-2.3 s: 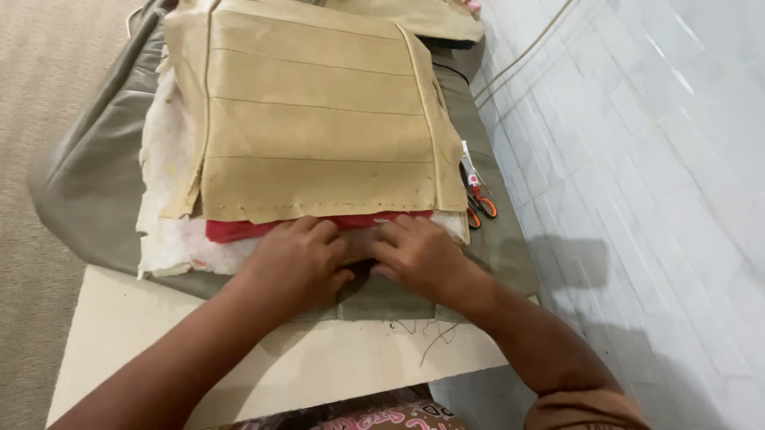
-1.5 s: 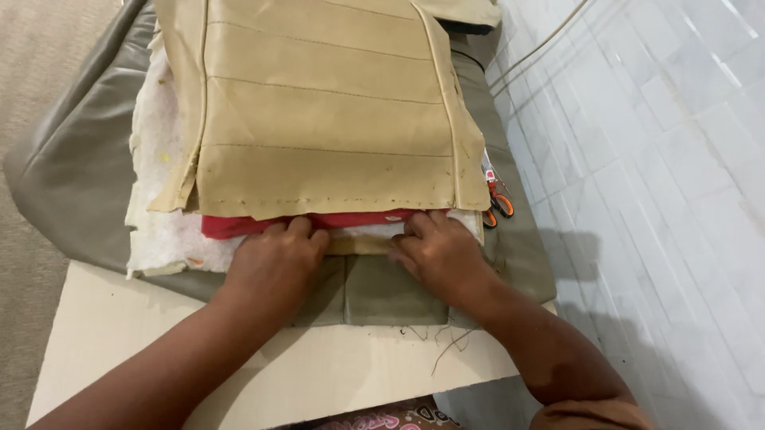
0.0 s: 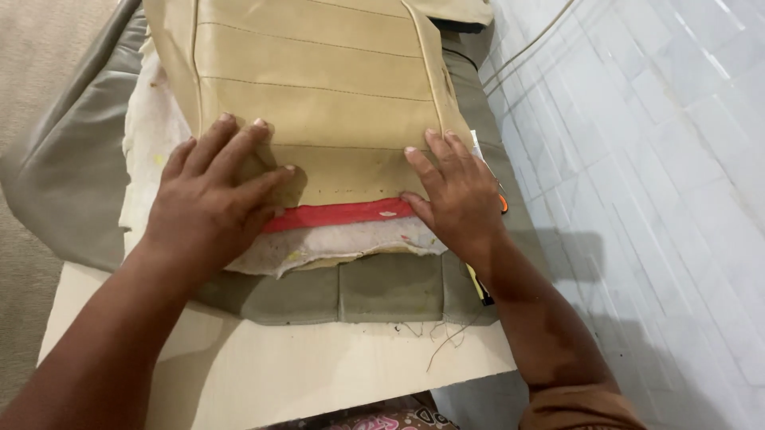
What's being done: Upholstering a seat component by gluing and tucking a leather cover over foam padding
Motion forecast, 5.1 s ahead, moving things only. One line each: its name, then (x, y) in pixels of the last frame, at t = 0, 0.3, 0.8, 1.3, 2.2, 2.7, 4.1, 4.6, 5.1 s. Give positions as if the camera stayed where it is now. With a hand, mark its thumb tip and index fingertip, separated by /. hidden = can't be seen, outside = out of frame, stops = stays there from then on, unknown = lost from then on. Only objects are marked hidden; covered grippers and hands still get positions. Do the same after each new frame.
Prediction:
left hand: (274, 199)/(283, 174) (282, 210)/(253, 132) (252, 177)/(267, 158) (241, 162)/(241, 180) (297, 201)/(282, 175) (303, 192)/(309, 190) (307, 184)/(304, 186) (336, 221)/(328, 209) (313, 183)/(326, 170)
right hand: (407, 187)/(412, 154) (414, 195)/(432, 149) (433, 168)/(441, 146) (444, 152)/(436, 161) (427, 184)/(411, 178) (378, 211)/(387, 184) (393, 183)/(385, 187) (382, 207)/(392, 194) (402, 166)/(398, 174)

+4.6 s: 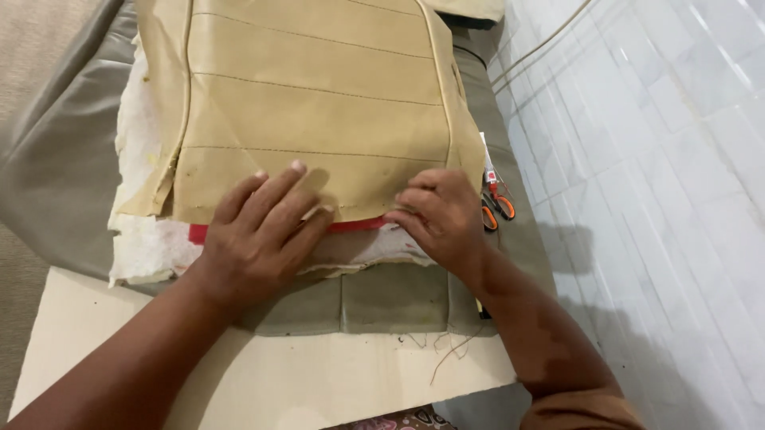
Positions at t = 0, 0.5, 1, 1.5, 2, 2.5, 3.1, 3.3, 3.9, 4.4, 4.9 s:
tan leather seat cover: (311, 98) (317, 95) (313, 94) (311, 95) (312, 88) (309, 87) (312, 78) (313, 80) (311, 77) (299, 73) (297, 78)
left hand: (338, 228)/(329, 216) (314, 187)/(329, 173) (298, 176)/(312, 175) (294, 178)/(307, 176) (292, 175)/(303, 176) (291, 181)/(305, 174) (297, 184)/(306, 177) (297, 183)/(305, 176) (289, 184)/(289, 185) (270, 185)/(265, 188) (163, 187)/(164, 114)
right hand: (385, 211)/(397, 198) (408, 170)/(404, 178) (426, 174)/(421, 182) (434, 213)/(442, 176) (434, 184)/(436, 165) (430, 182)/(444, 181) (454, 204)/(452, 177) (451, 184)/(453, 179) (464, 198)/(462, 194) (304, 177)/(300, 175) (311, 161)/(313, 175)

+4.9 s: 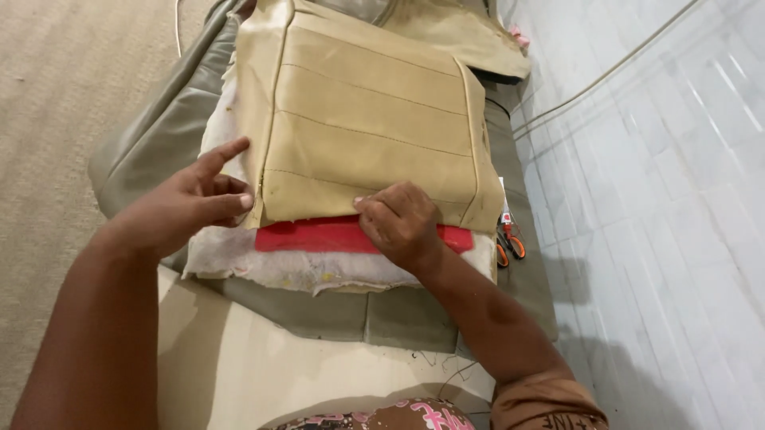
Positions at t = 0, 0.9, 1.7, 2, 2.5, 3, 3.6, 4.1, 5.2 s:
left hand: (246, 203)/(249, 141) (217, 178)/(264, 151) (254, 226)/(268, 150) (261, 204)/(271, 166) (266, 184)/(270, 170) (324, 201)/(323, 204) (318, 198)/(310, 208) (307, 202)/(305, 210) (403, 220)/(418, 176)
right hand: (365, 194)/(366, 207) (261, 196)/(247, 191) (262, 225)/(278, 181) (294, 186)/(284, 182) (339, 193)/(344, 207) (387, 220)/(388, 205) (412, 217)/(408, 218) (435, 214)/(436, 219) (456, 229)/(462, 180)

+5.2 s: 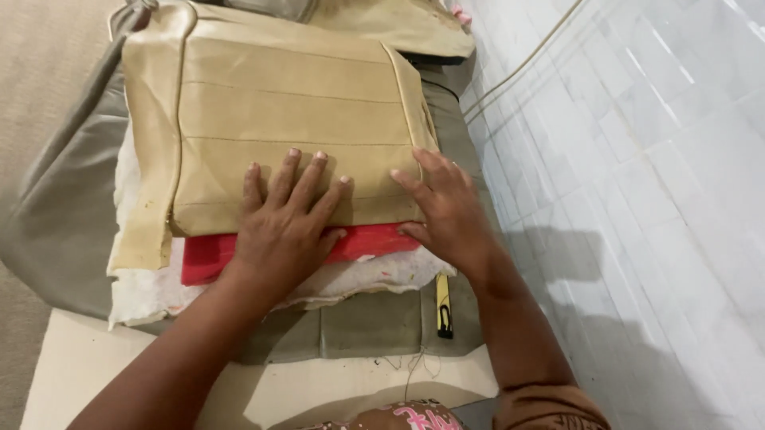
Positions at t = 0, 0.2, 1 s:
left hand: (342, 229)/(346, 183) (335, 217)/(343, 180) (321, 200)/(339, 172)
right hand: (405, 228)/(397, 178) (401, 207)/(396, 173) (412, 190)/(391, 165)

